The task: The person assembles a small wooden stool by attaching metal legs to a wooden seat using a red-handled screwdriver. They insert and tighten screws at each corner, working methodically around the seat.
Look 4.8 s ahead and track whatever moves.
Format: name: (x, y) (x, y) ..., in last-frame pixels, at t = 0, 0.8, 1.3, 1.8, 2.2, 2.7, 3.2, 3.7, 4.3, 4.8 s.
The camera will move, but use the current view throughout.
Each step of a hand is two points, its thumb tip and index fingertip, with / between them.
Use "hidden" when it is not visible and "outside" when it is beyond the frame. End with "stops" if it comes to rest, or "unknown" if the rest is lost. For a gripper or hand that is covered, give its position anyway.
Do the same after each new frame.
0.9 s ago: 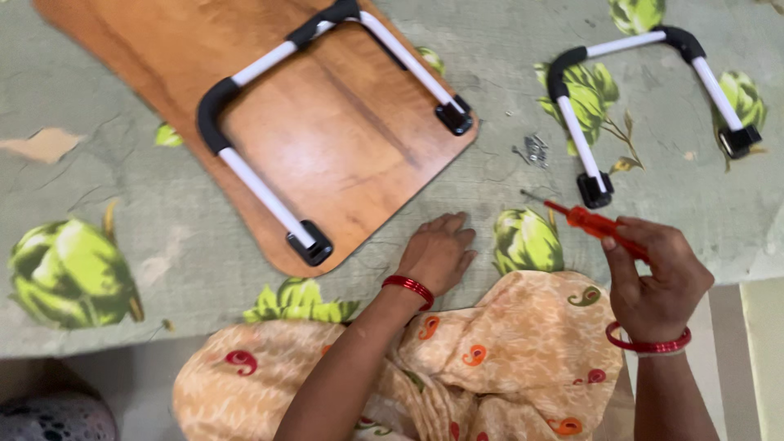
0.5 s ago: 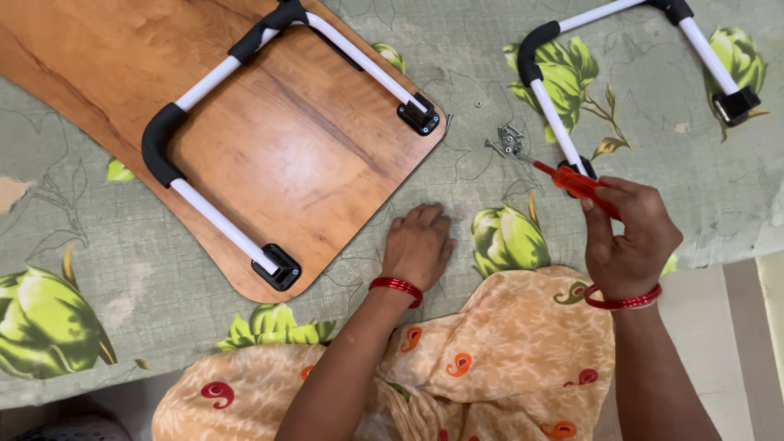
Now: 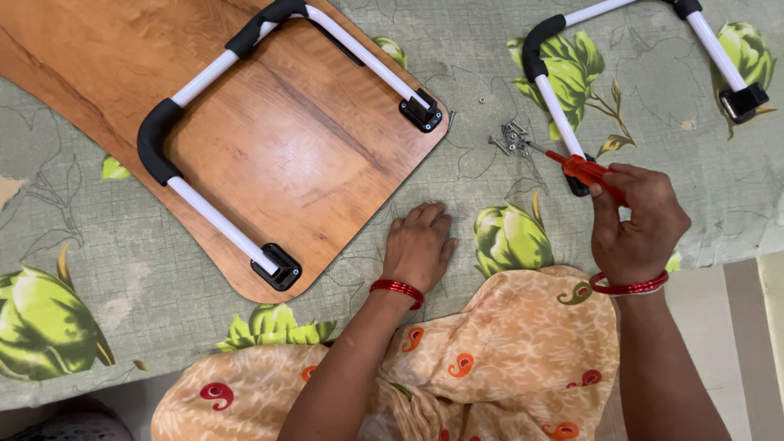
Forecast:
red-handled screwdriver: (583, 170) (587, 158) (595, 183) (552, 206) (520, 218) (508, 219) (505, 218) (498, 216) (378, 183) (317, 201)
small metal screw: hidden hidden (488, 157) (445, 191) (420, 201) (407, 201) (406, 202) (397, 198) (297, 215) (251, 237)
left hand: (453, 243)/(447, 226) (452, 244)/(447, 226) (453, 196)/(452, 176) (442, 196)/(442, 188) (403, 196)/(410, 191) (398, 197)/(408, 196) (397, 197)/(407, 196) (393, 196)/(405, 193) (324, 275)/(238, 204) (326, 300)/(233, 208)
right hand: (595, 181)/(607, 181) (600, 170)/(613, 173) (639, 193)/(653, 190) (596, 213)/(608, 201) (564, 232)/(568, 225) (551, 233)/(559, 226) (548, 232)/(557, 226) (539, 232)/(551, 218) (406, 183)/(410, 132) (340, 211)/(323, 157)

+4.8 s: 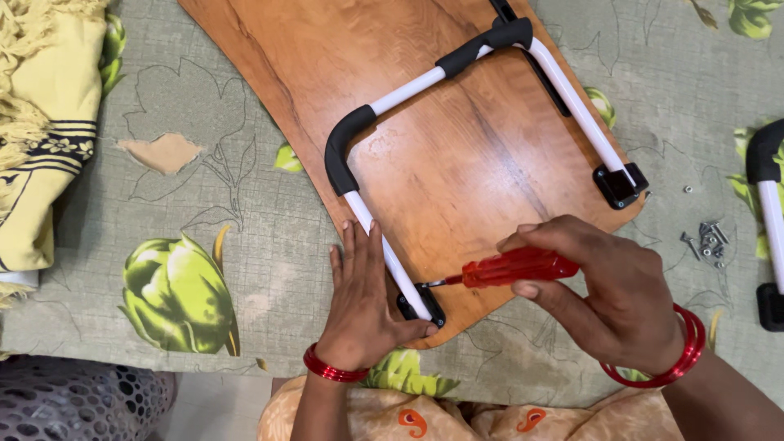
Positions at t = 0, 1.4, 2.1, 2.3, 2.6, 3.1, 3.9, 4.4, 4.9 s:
red-handled screwdriver: (500, 269) (465, 274) (438, 289) (432, 265) (404, 280) (420, 276) (414, 279) (421, 279) hidden
small metal screw: (424, 285) (415, 285) (398, 301) (398, 293) hidden hidden hidden hidden hidden
left hand: (434, 334)/(369, 222) (432, 322)/(380, 215) (411, 255)/(399, 213) (415, 265)/(409, 236) (434, 275)/(425, 257) (434, 271)/(424, 259) (434, 270)/(427, 256) (439, 277)/(429, 251) (439, 277)/(438, 254)
right hand: (518, 284)/(525, 232) (499, 293)/(467, 259) (461, 297)/(438, 268) (429, 284)/(459, 258) (413, 292)/(401, 255) (425, 258)/(444, 256) (404, 288)/(432, 273) (414, 285)/(445, 272) (434, 306)/(432, 291)

